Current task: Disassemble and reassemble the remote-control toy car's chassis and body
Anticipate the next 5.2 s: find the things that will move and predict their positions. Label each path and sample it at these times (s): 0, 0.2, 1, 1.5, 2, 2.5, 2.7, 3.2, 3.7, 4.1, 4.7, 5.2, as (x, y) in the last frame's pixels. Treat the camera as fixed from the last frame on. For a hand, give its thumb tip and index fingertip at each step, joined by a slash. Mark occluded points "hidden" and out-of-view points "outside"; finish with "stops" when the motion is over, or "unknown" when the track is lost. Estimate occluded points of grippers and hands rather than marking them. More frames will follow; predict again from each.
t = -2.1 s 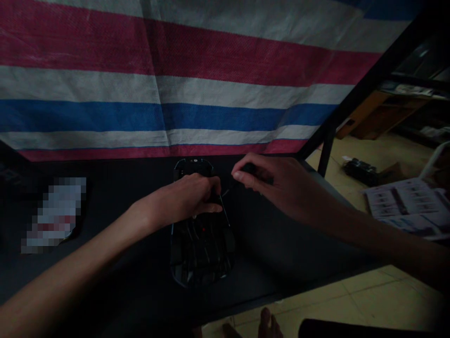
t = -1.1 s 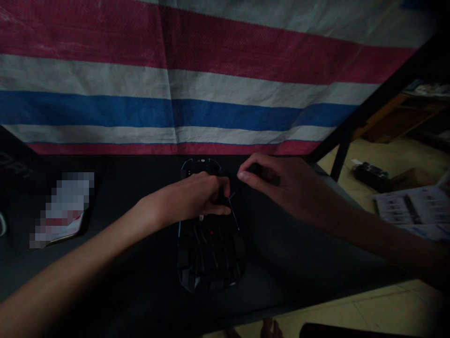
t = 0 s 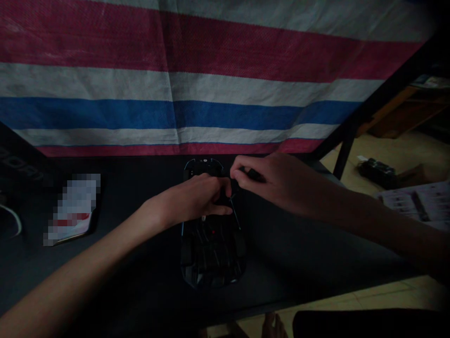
stubby black-handled screwdriver: (247, 177) (246, 182) (244, 184) (243, 179) (242, 179) (241, 177) (244, 180) (262, 185) (277, 219) (270, 224) stops
left hand: (231, 216)/(222, 207) (232, 215)/(220, 210) (231, 215)/(224, 210) (232, 215)/(227, 210) (229, 215)/(222, 211) (231, 214)/(224, 208) (232, 212)/(222, 211) (237, 214)/(230, 205) (233, 212)/(228, 204) (232, 206)/(223, 201) (232, 201)/(224, 203) (227, 203)/(220, 207)
right hand: (236, 180)/(234, 183) (235, 187)/(231, 185) (239, 191)/(233, 187) (235, 185)/(233, 188) (232, 183)/(236, 188) (233, 177)/(230, 177) (231, 182)/(231, 181) (262, 191)/(254, 187) (275, 225)/(268, 223) (268, 232)/(260, 229) (266, 235)/(259, 234) (265, 233)/(255, 232)

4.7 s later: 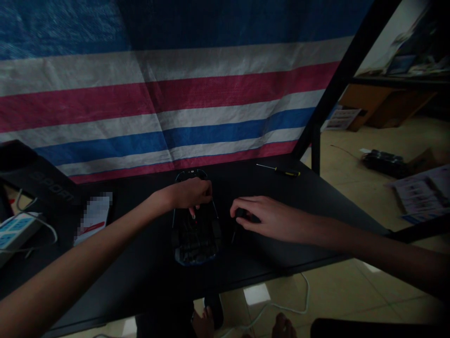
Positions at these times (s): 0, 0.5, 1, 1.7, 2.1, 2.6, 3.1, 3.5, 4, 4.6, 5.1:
stubby black-handled screwdriver: (240, 216) (239, 215) (238, 214) (237, 213) (242, 202) (209, 176) (181, 186) (181, 189) (172, 192) (176, 189) (178, 192)
left hand: (213, 200)/(209, 203) (210, 202)/(205, 206) (208, 196)/(208, 196) (214, 192)/(215, 194) (215, 186)/(222, 187) (178, 197)/(175, 178) (180, 203)/(176, 177) stops
right hand: (237, 221)/(233, 222) (237, 221)/(231, 221) (237, 219)/(231, 220) (235, 218)/(230, 219) (236, 207)/(237, 210) (197, 180)/(203, 183) (172, 194)/(177, 193) (171, 194)/(176, 194) (166, 196)/(166, 197) (166, 193)/(171, 195) (171, 197)/(173, 196)

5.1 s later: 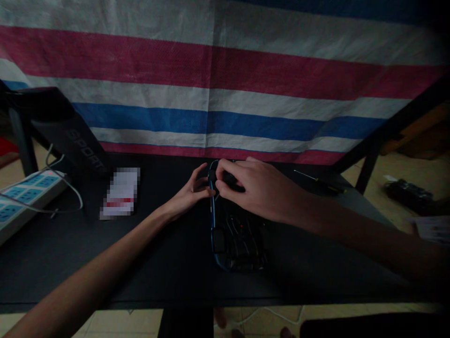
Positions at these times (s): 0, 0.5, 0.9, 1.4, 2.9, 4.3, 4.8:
stubby black-handled screwdriver: (227, 180) (223, 178) (221, 181) (214, 179) (217, 179) stops
right hand: (218, 184)/(219, 183) (213, 182)/(213, 179) (216, 187)/(210, 180) (205, 181)/(205, 180) (205, 182)/(208, 181) (216, 183)/(212, 178) (211, 181)/(210, 178)

